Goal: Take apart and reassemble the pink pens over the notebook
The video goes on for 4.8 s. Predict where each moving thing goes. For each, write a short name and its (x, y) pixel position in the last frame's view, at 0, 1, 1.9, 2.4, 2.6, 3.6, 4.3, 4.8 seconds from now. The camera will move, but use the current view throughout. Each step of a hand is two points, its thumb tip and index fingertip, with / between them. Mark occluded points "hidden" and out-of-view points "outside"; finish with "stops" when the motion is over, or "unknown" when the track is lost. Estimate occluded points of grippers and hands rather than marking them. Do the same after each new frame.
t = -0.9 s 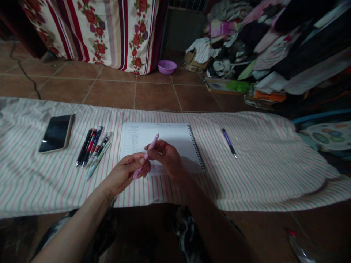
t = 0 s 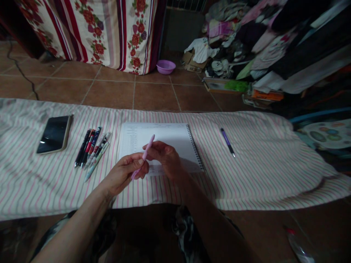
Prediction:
pink pen: (144, 157) (145, 158) (145, 158) (144, 159) (145, 158) (139, 152) (150, 151) (151, 150)
left hand: (145, 159)/(150, 162) (146, 160)/(150, 162) (145, 159)/(152, 159) (145, 159)/(150, 163) (146, 159)/(150, 165) (138, 161)/(140, 160) (148, 157)/(142, 156) (133, 147)/(129, 144)
right hand: (146, 149)/(145, 148) (145, 150)/(146, 149) (146, 149)/(151, 150) (145, 152)/(147, 152) (144, 151)/(149, 153) (137, 152)/(134, 155) (147, 152)/(145, 152) (154, 147)/(153, 149)

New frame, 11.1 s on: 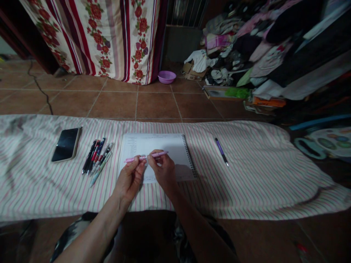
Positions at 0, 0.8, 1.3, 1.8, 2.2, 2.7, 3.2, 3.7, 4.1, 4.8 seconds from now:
right hand: (150, 156)/(151, 156) (148, 156)/(148, 159) (148, 155)/(151, 160) (147, 154)/(147, 161) (147, 156)/(148, 149) (145, 157)/(147, 155) (146, 156)/(148, 156) (147, 156)/(148, 153) (147, 156)/(148, 155) (146, 155)/(148, 157)

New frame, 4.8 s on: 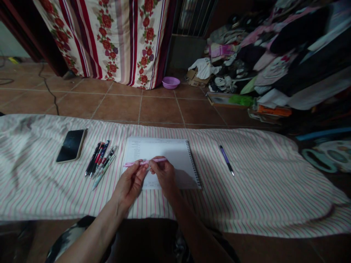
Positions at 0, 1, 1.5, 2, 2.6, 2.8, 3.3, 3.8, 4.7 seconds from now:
pink pen: (145, 163) (137, 162) (137, 163) (139, 163) (143, 163) (146, 163) (157, 158) (155, 159) (159, 161)
left hand: (139, 164)/(141, 161) (131, 165)/(133, 161) (132, 165)/(133, 161) (134, 165)/(135, 162) (139, 166)/(139, 163) (139, 166)/(141, 163) (134, 166)/(134, 161) (136, 167)/(135, 166) (136, 170)/(138, 168)
right hand: (150, 160)/(152, 162) (142, 162)/(143, 160) (141, 162)/(143, 160) (141, 162)/(142, 160) (144, 163)/(145, 162) (146, 162)/(148, 161) (159, 156)/(160, 156) (157, 158)/(159, 157) (162, 157)/(164, 158)

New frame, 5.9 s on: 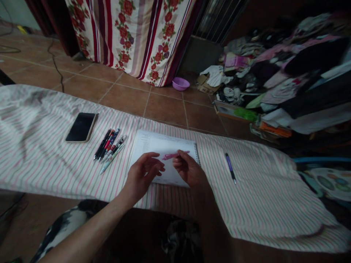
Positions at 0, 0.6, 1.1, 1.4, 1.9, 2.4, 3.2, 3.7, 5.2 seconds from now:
pink pen: (174, 156) (161, 153) (153, 158) (154, 158) (154, 157) (161, 157) (158, 162) (157, 160) (159, 159)
left hand: (163, 166)/(159, 157) (153, 163)/(147, 157) (149, 167)/(144, 159) (148, 167)/(145, 161) (146, 166)/(144, 163) (145, 167)/(143, 158) (154, 170)/(155, 167) stops
right hand: (180, 152)/(180, 154) (167, 151)/(170, 152) (159, 152)/(160, 154) (159, 153)/(160, 154) (161, 152)/(161, 154) (166, 152)/(167, 155) (159, 161)/(160, 161) (159, 159)/(158, 156) (164, 153)/(162, 152)

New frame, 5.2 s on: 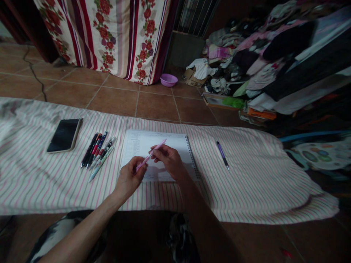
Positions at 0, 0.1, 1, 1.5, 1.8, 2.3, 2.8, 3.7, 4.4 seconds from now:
right hand: (153, 150)/(151, 149) (153, 151)/(151, 150) (150, 154)/(149, 152) (149, 156)/(150, 154) (148, 155)/(152, 155) (147, 156)/(152, 156) (144, 159)/(149, 159) (148, 154)/(146, 151) (147, 157)/(149, 156)

